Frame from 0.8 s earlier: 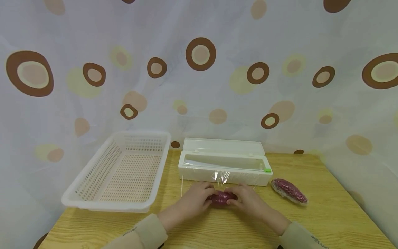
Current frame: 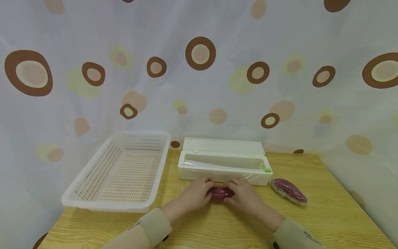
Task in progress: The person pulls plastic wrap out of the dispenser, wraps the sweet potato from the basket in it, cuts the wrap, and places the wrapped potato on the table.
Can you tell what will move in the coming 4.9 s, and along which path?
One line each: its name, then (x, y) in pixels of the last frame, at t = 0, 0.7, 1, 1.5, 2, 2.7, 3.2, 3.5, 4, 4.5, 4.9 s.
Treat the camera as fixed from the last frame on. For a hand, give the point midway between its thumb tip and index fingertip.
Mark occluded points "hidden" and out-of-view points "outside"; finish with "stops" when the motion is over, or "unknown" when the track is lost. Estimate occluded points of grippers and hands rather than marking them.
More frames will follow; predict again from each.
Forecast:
purple sweet potato: (220, 194) (219, 190) (219, 188) stops
clear plastic wrap sheet: (221, 179) (221, 177) (221, 176) (221, 175) (221, 175) (236, 187) stops
right hand: (227, 191) (228, 187) (228, 185) (228, 183) (228, 182) (252, 170) (261, 167) stops

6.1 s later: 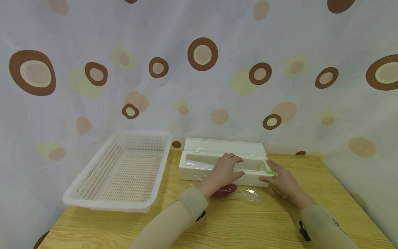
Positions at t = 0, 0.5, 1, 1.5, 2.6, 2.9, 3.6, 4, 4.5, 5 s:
green slide cutter: (270, 172) (270, 172) (270, 172) (269, 171) (269, 171) (268, 172) (265, 171) (261, 172) (257, 171) (253, 171)
left hand: (246, 165) (256, 164) (261, 163) (268, 167) (269, 171) (269, 171) (266, 171) (261, 170) (257, 169) (254, 170)

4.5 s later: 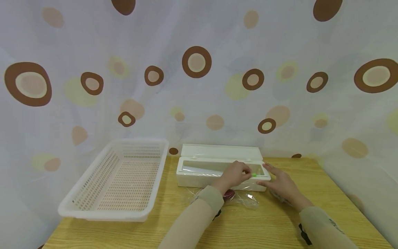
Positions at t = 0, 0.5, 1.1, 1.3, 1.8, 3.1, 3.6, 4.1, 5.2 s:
green slide cutter: (254, 175) (250, 175) (248, 175) (246, 175) (239, 175) (227, 173) (225, 173) (222, 173) (207, 171)
left hand: (254, 173) (250, 173) (248, 174) (248, 173) (241, 172) (230, 170) (234, 171) (232, 171) (217, 171)

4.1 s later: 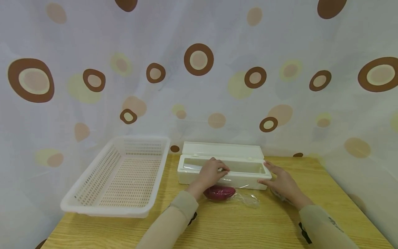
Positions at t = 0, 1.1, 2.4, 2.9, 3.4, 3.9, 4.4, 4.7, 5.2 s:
green slide cutter: (223, 171) (208, 169) (190, 169) (190, 169) hidden hidden hidden hidden (182, 169)
left hand: (233, 169) (218, 169) (201, 167) (197, 163) (191, 161) (192, 161) (191, 162) stops

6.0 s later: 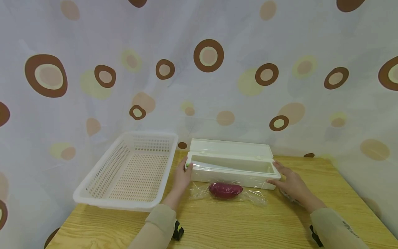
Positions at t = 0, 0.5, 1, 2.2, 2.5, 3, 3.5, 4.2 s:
purple sweet potato: (226, 190) (226, 190) (226, 190) (226, 190) (230, 191) (229, 192) (231, 198) (230, 205)
clear plastic wrap sheet: (229, 185) (229, 185) (229, 185) (233, 183) (233, 185) (234, 191) (235, 197) (237, 211)
left hand: (194, 159) (194, 158) (199, 161) (205, 171) (204, 172) (203, 178) (201, 185) (198, 208)
right hand: (273, 169) (273, 169) (273, 170) (275, 180) (276, 182) (279, 187) (282, 194) (286, 216)

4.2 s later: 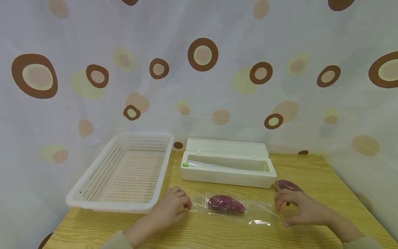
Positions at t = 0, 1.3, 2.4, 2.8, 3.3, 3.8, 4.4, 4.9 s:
clear plastic wrap sheet: (233, 210) (227, 203) (225, 203) (222, 203) (215, 202) (218, 202) (223, 201) (223, 202)
left hand: (195, 208) (230, 199) (224, 202) (217, 199) (199, 199) (207, 195) (220, 193) (221, 193)
right hand: (281, 213) (232, 197) (232, 200) (232, 200) (232, 200) (229, 200) stops

